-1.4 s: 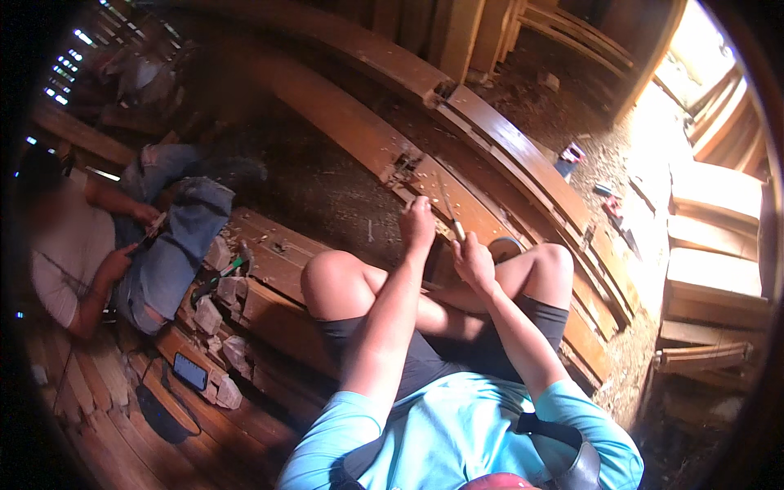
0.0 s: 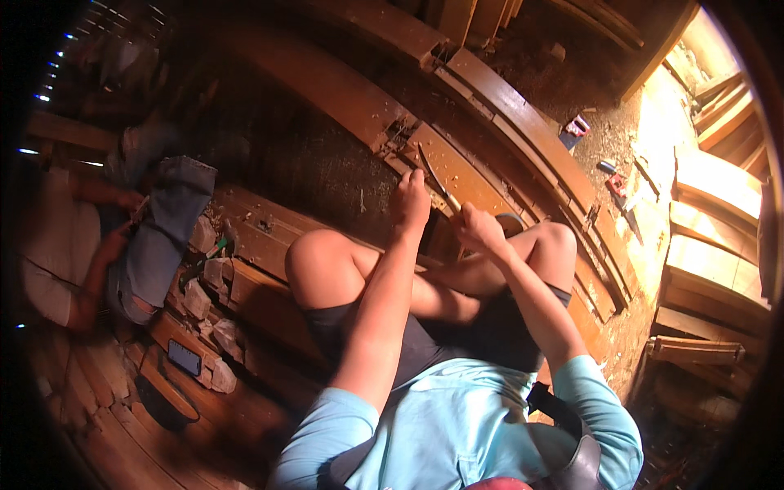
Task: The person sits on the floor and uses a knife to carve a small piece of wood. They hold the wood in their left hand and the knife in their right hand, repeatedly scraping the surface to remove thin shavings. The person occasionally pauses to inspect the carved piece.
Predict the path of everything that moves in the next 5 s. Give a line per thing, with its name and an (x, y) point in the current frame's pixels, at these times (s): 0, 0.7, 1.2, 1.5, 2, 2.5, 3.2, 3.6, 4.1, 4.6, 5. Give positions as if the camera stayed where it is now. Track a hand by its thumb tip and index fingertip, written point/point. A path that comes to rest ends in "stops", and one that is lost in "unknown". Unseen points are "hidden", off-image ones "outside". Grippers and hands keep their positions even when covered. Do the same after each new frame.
curved knife with wooden handle: (441, 186) (443, 184) (435, 181) (441, 198) (437, 182) (459, 197) (447, 189) (437, 195) (443, 193) (438, 182) (446, 190)
right hand: (455, 219)/(466, 217) (455, 215)/(466, 210) (444, 214)/(455, 212) (447, 226)/(460, 225) (445, 214)/(455, 208) (446, 208)/(458, 196) (446, 209)/(461, 207) (444, 221)/(455, 215) (442, 215)/(454, 211) (440, 208)/(452, 204) (445, 211)/(457, 209)

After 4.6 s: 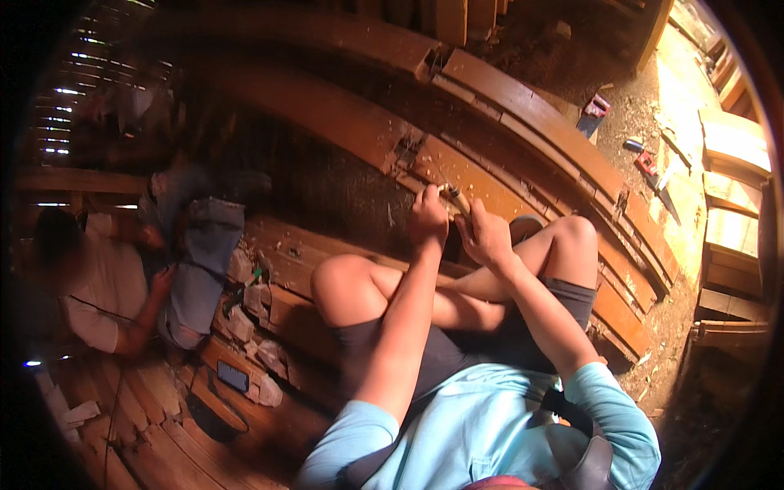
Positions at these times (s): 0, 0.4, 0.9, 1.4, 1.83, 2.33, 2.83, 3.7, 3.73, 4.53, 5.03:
curved knife with wooden handle: (453, 192) (462, 199) (454, 187) (455, 203) (453, 194) (453, 188) (455, 204) (487, 205) (466, 201) (461, 186) (461, 183)
small wooden peg: (441, 187) (440, 187) (440, 186) (439, 190) (437, 185) (440, 190) (440, 188) (442, 186) (443, 186) (448, 184) (456, 195)
right hand: (458, 219)/(471, 212) (464, 221)/(476, 217) (459, 215)/(473, 207) (462, 227)/(475, 222) (453, 216)/(466, 209) (460, 219)/(473, 213) (460, 223)/(473, 215) (471, 218)/(481, 206) (470, 222)/(482, 213) (477, 214)/(482, 209) (478, 220)/(492, 214)

